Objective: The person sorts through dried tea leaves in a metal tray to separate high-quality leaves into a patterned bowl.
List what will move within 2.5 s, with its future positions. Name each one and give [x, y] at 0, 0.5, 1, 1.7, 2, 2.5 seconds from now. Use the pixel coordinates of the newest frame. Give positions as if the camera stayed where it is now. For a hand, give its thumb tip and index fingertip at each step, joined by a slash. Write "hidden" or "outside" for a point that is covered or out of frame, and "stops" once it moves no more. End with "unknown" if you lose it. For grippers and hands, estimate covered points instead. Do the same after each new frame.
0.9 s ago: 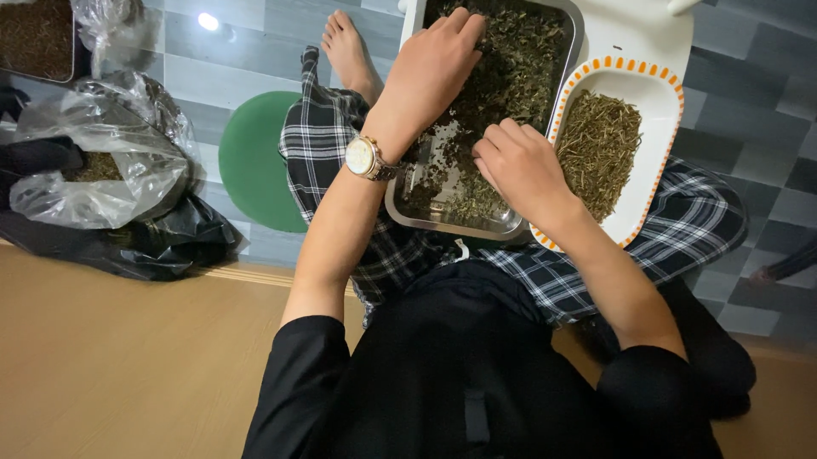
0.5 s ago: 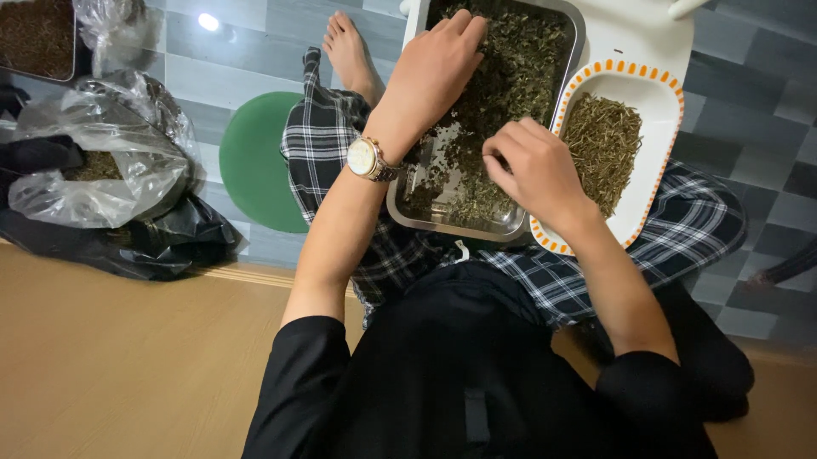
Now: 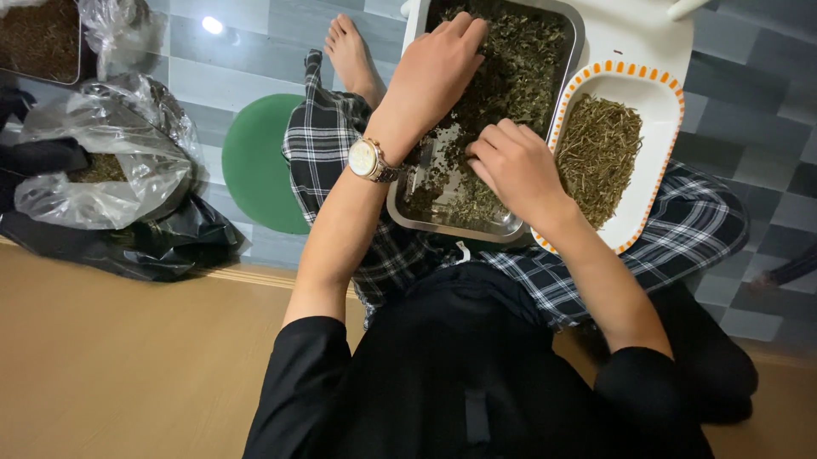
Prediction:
small pinch of dried tea stems: hidden hidden [492, 163] [511, 166] [529, 177] [614, 173]
left hand: [479, 60]/[477, 34] [477, 61]/[475, 33] [477, 62]/[472, 38] [482, 79]/[481, 46] [492, 118]/[502, 73] [496, 106]/[506, 77]
right hand: [473, 166]/[475, 153] [474, 160]/[482, 152] [490, 164]/[496, 155] [517, 169]/[512, 160] [534, 177]/[534, 169] [612, 171]/[626, 183]

